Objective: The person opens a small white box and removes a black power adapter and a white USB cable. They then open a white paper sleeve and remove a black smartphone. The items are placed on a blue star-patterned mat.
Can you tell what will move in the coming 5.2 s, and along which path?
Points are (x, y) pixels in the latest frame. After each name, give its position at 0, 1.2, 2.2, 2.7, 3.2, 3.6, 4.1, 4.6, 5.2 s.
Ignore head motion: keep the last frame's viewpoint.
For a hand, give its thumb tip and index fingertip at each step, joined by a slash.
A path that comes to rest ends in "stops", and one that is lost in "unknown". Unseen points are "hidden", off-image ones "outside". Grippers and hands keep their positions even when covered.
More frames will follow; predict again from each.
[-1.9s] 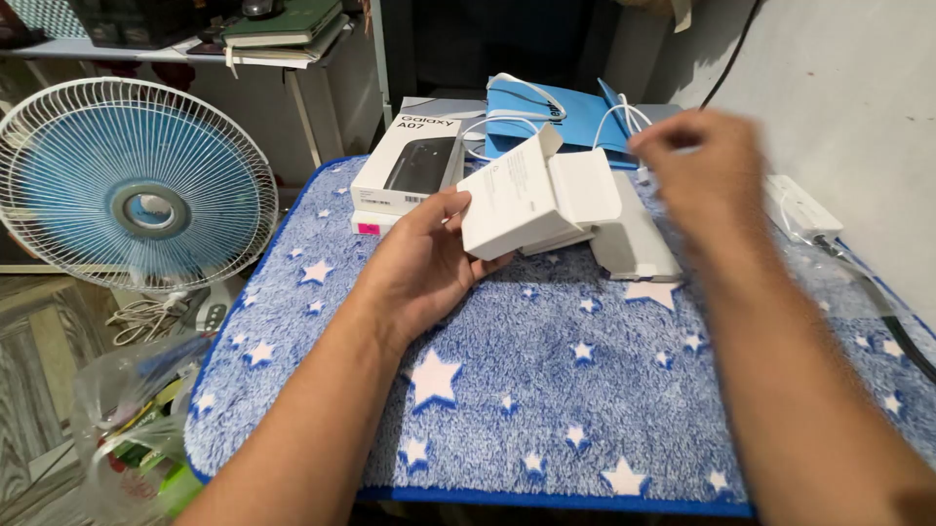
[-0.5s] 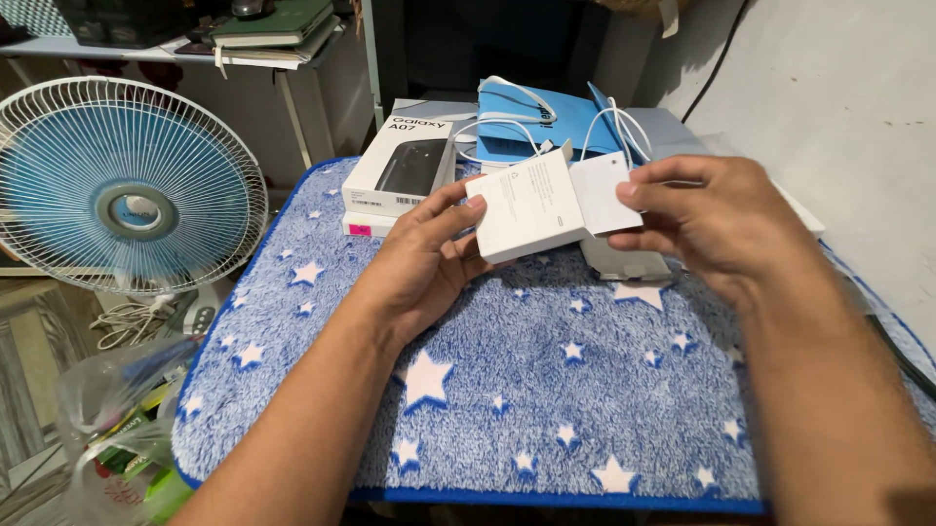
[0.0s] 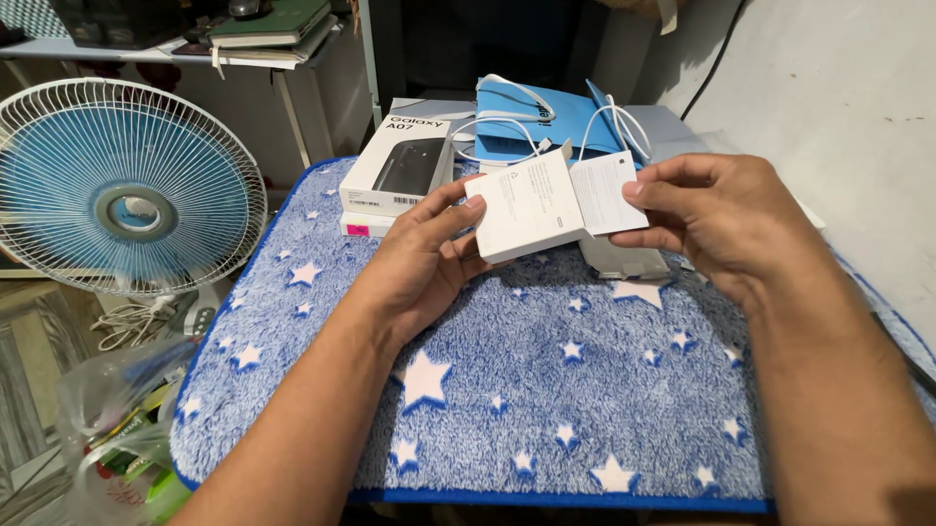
small white cardboard box: (525, 207) (529, 215) (548, 214) (551, 212) (525, 166) (503, 184) (469, 185) (472, 193) (474, 192)
white paper leaflet: (608, 193) (589, 197) hidden hidden hidden hidden (541, 246) stops
black power adapter: hidden hidden hidden hidden hidden hidden (528, 213) (541, 191) (645, 150)
left hand: (479, 199)/(492, 184) (492, 216)/(504, 190) (494, 247)/(509, 229) (481, 234)/(507, 220) (434, 169)/(496, 194) (518, 245)/(457, 153) (496, 212)/(416, 164) (501, 214)/(426, 170) (503, 213)/(429, 179)
right hand: (634, 185)/(631, 189) (577, 200)/(573, 198) (585, 208)/(598, 172) (578, 193)/(573, 151) (568, 142)/(558, 134) (550, 166)/(547, 182) (523, 236)/(518, 187) (547, 208)/(540, 170) (668, 155)/(623, 149)

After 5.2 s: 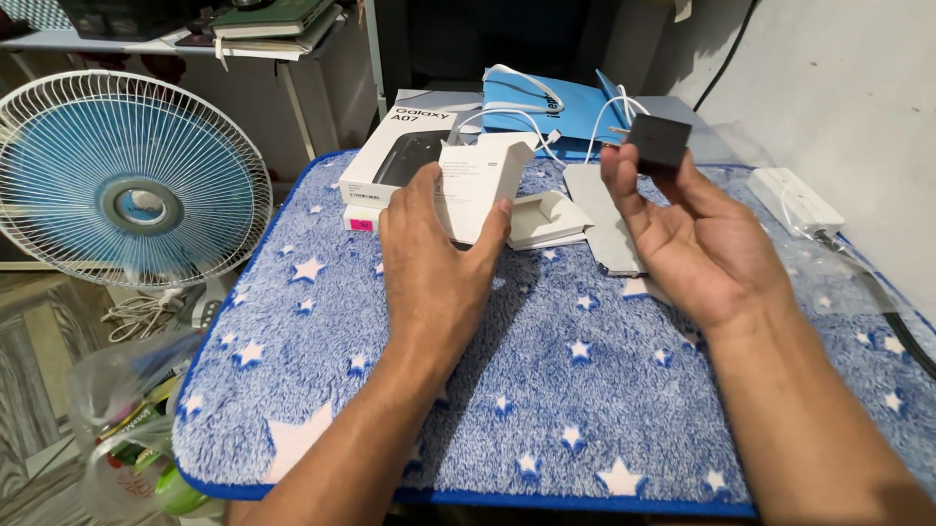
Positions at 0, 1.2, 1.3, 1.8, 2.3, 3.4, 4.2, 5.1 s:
small white cardboard box: (478, 187) (475, 184) (476, 184) (476, 184) (477, 185) (477, 187) (481, 179) (500, 126)
black power adapter: (657, 143) (651, 165) (637, 180) (600, 216) (606, 186) (594, 205) (581, 209) (581, 199)
left hand: (508, 209)/(432, 173) (507, 206)/(430, 171) (506, 206)/(429, 172) (506, 207)/(432, 175) (508, 206)/(433, 174) (507, 206)/(433, 172) (512, 202)/(441, 167) (498, 133)/(493, 135)
right hand: (681, 148)/(633, 141) (625, 187)/(627, 138) (616, 203)/(617, 158) (607, 203)/(615, 189) (607, 170)/(626, 152) (593, 190)/(615, 171) (583, 196)/(607, 175) (588, 185)/(610, 171)

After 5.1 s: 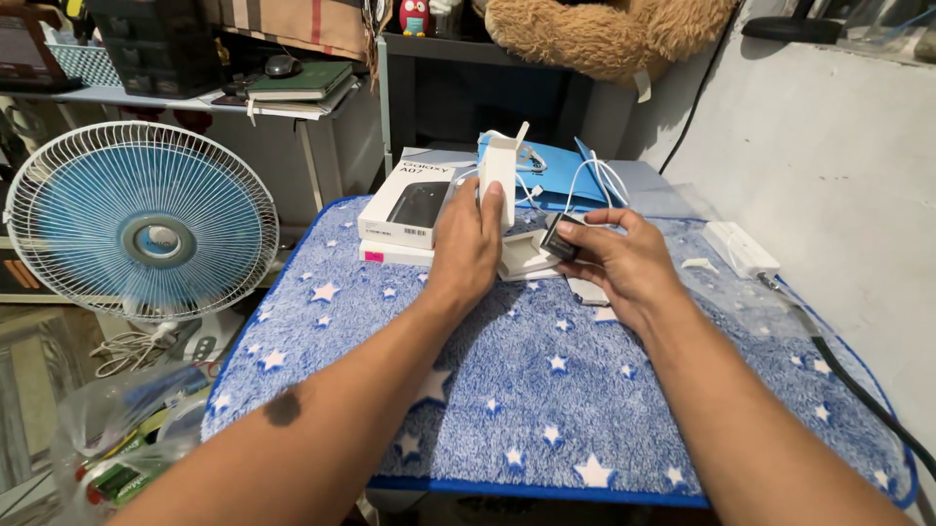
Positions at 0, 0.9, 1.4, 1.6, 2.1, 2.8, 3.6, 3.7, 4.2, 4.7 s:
small white cardboard box: (497, 178) (498, 173) (493, 171) (491, 172) (492, 173) (493, 176) (492, 174) (491, 173) (548, 132) (579, 165)
black power adapter: (563, 238) (570, 239) (569, 240) (570, 240) (573, 237) (578, 217) (574, 211) (575, 213) (567, 219) (613, 241)
left hand: (496, 183)/(491, 185) (483, 175)/(498, 200) (478, 172)/(499, 198) (476, 171)/(500, 203) (478, 172)/(500, 201) (477, 173)/(500, 201) (477, 171)/(499, 200) (477, 170)/(499, 200) (555, 137)/(524, 117) (583, 186)/(549, 145)
right hand: (568, 227)/(586, 216) (577, 229)/(572, 221) (574, 231)/(570, 224) (575, 233)/(571, 225) (570, 240)/(574, 212) (576, 219)/(589, 200) (593, 221)/(592, 198) (591, 224)/(596, 198) (582, 222)/(579, 200) (613, 229)/(605, 218)

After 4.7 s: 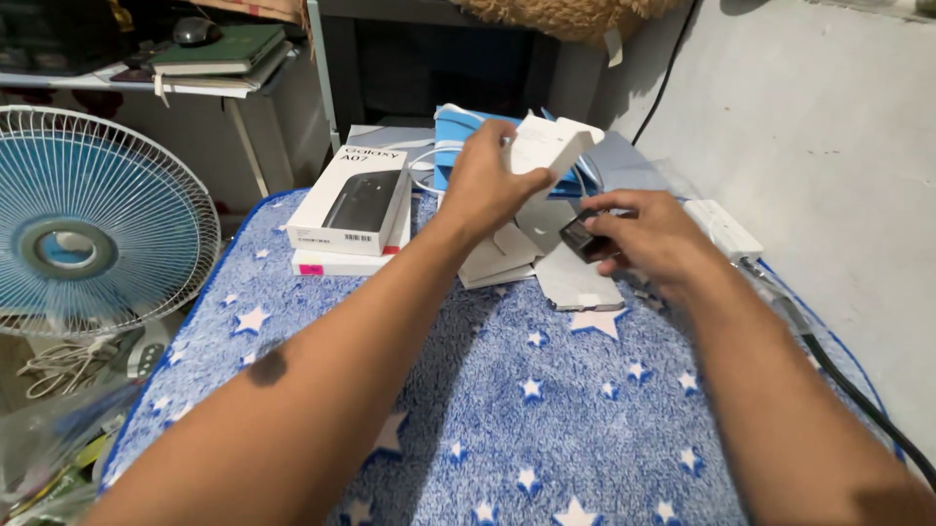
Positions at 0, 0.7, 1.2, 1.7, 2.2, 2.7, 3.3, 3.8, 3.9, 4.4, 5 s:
small white cardboard box: (546, 150) (465, 166) (467, 180) (463, 183) (440, 184) (439, 182) (438, 180) (441, 180) (441, 178) (489, 194) (488, 211)
black power adapter: (588, 237) (582, 240) (577, 235) (574, 236) (570, 249) (570, 243) hidden hidden hidden (572, 243) (572, 243)
white cardboard insert tray: (497, 254) (497, 254) (497, 254) (497, 254) (497, 254) (497, 254) (497, 254) (491, 257) (495, 248) (644, 106) (555, 157)
left hand: (552, 175)/(510, 127) (477, 197)/(434, 164) (482, 208)/(429, 174) (477, 208)/(429, 181) (430, 197)/(432, 191) (425, 196)/(434, 184) (426, 195)/(437, 187) (429, 193)/(435, 182) (429, 192)/(435, 179) (490, 252)/(440, 171) (493, 258)/(456, 177)
right hand: (587, 224)/(578, 210) (586, 224)/(582, 218) (561, 241)/(584, 212) (558, 238)/(576, 216) (568, 235)/(581, 219) (572, 227)/(586, 208) (508, 283)/(484, 210) (510, 286)/(490, 228) (513, 279)/(499, 223) (668, 126)/(669, 76) (588, 180)/(555, 105)

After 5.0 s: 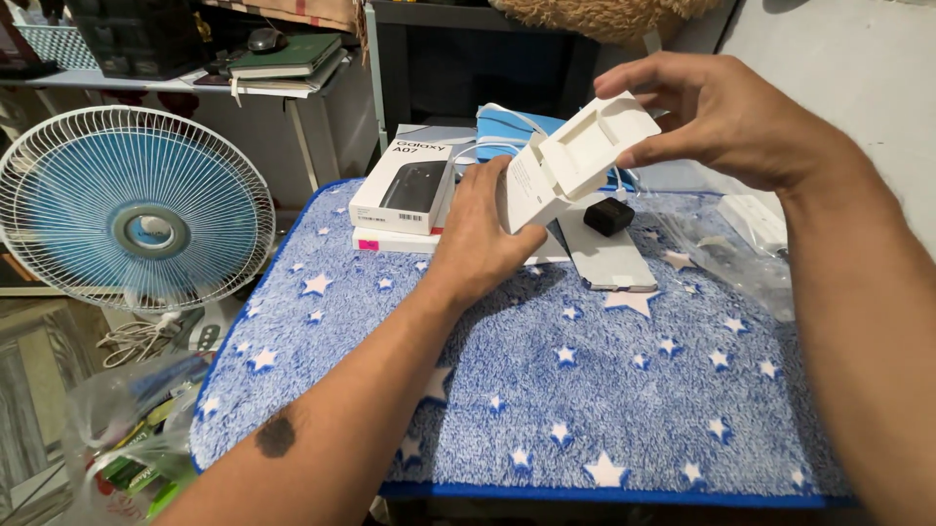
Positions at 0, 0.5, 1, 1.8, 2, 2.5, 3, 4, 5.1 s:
small white cardboard box: (532, 190) (535, 191) (532, 220) (529, 219) (533, 216) (535, 214) (524, 162) (491, 161) (521, 193)
white paper leaflet: (548, 251) (548, 251) (548, 251) (548, 251) (548, 251) (548, 251) (548, 251) (521, 253) (567, 167)
white cardboard insert tray: (595, 143) (591, 142) (573, 171) (615, 166) (610, 176) (603, 184) (643, 77) (555, 285) (555, 285)
left hand: (535, 232)/(504, 160) (535, 232)/(504, 161) (509, 183)/(512, 177) (522, 223)/(495, 165) (538, 240)/(494, 183) (547, 244)/(511, 173) (534, 187)/(492, 136) (510, 175)/(468, 144) (546, 242)/(497, 163)
right hand: (626, 159)/(599, 93) (618, 160)/(590, 96) (603, 194)/(598, 149) (633, 199)/(633, 147) (630, 199)/(621, 155) (624, 207)/(609, 160) (677, 83)/(662, 89) (542, 255)/(532, 222) (583, 138)/(586, 125)

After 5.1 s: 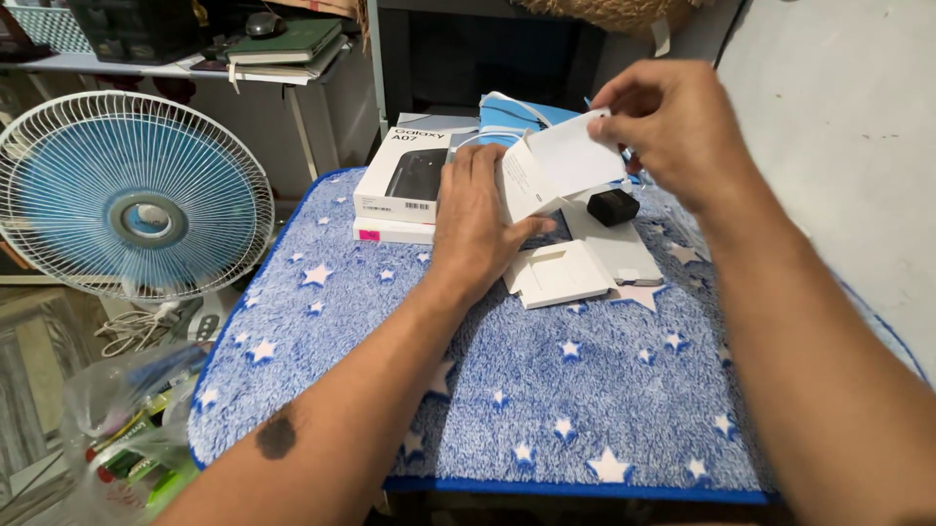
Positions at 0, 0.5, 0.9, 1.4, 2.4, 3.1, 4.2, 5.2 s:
white paper leaflet: (576, 153) (568, 159) (563, 162) (567, 166) (563, 173) hidden hidden hidden
white cardboard insert tray: (559, 273) (559, 273) (559, 273) (559, 273) (559, 273) (559, 273) (640, 121) (583, 163)
left hand: (552, 232)/(502, 149) (553, 233)/(503, 149) (553, 229)/(501, 149) (555, 231)/(506, 149) (549, 230)/(507, 147) (539, 216)/(489, 139) (546, 219)/(495, 142) (548, 226)/(503, 144)
right hand: (593, 124)/(595, 111) (570, 134)/(575, 117) (564, 152)/(570, 122) (578, 143)/(579, 145) (558, 175)/(564, 177) (618, 237)/(612, 202) (649, 176)/(677, 82) (604, 205)/(604, 120)

